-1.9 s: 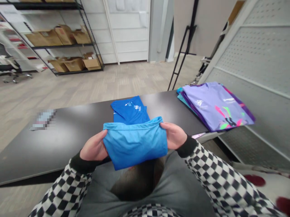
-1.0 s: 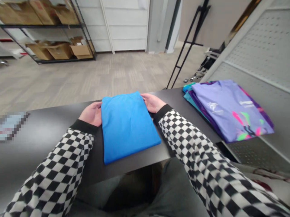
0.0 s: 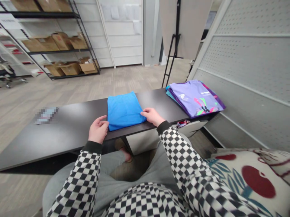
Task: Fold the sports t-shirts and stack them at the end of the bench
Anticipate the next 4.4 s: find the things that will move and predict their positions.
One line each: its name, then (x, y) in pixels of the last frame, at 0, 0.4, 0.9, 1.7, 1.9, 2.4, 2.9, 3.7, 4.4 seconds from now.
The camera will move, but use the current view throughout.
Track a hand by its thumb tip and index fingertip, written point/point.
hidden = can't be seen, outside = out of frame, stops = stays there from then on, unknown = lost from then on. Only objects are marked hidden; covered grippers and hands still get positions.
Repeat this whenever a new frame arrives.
blue Yantai Marathon t-shirt: (125, 111) (126, 112) (126, 114) (125, 115) (125, 115) (125, 115) (125, 115) (116, 135) (123, 125)
left hand: (111, 122)/(107, 116) (116, 127)/(111, 121) (114, 132)/(110, 128) (101, 133)/(101, 130) (108, 118)/(110, 115) (124, 125)/(118, 117) (114, 140)/(119, 133) unknown
right hand: (140, 113)/(143, 114) (142, 116)/(145, 119) (146, 123)/(145, 117) (148, 119)/(146, 116) (138, 112)/(136, 108) (130, 124)/(131, 115) (144, 132)/(136, 127) (138, 110)/(138, 112) (136, 102)/(137, 103)

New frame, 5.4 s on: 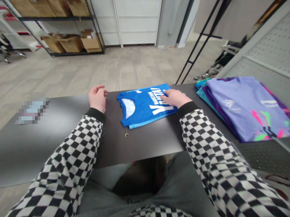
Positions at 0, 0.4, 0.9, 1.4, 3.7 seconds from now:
blue Yantai Marathon t-shirt: (147, 106) (164, 124) (165, 132) hidden (251, 93)
stack of folded purple and teal t-shirts: (245, 107) (245, 107) (245, 107) (245, 107) (229, 99)
left hand: (104, 90)/(104, 87) (133, 116)/(136, 112) (149, 159)/(155, 154) outside (145, 119)/(148, 121)
right hand: (160, 96)/(164, 94) (174, 140)/(182, 140) (190, 151)/(179, 141) unknown

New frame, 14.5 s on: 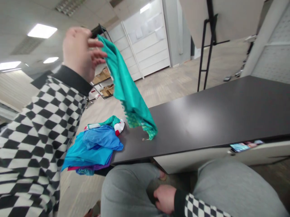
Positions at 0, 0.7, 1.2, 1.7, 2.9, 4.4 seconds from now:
green Suzhou Marathon t-shirt: (129, 93) (168, 130) (166, 134) (161, 137) (153, 137) (141, 134)
left hand: (87, 39)/(91, 36) (156, 140)/(154, 141) (151, 137)/(149, 137) (151, 146)/(149, 145) (144, 137)/(141, 139) (122, 137)/(116, 135)
right hand: (157, 204)/(158, 203) (158, 211)/(158, 206) (154, 185)/(151, 184) (164, 158)/(164, 151) (169, 124)/(166, 126) (198, 116)/(201, 113)

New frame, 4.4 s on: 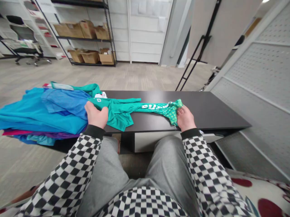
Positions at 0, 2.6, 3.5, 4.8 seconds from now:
green Suzhou Marathon t-shirt: (129, 110) (142, 188) (148, 128) (147, 117)
left hand: (107, 108)/(100, 103) (92, 158)/(105, 141) (104, 105)/(102, 111) (119, 102)/(122, 99)
right hand: (181, 106)/(182, 104) outside (201, 107)/(196, 119) (192, 102)/(194, 99)

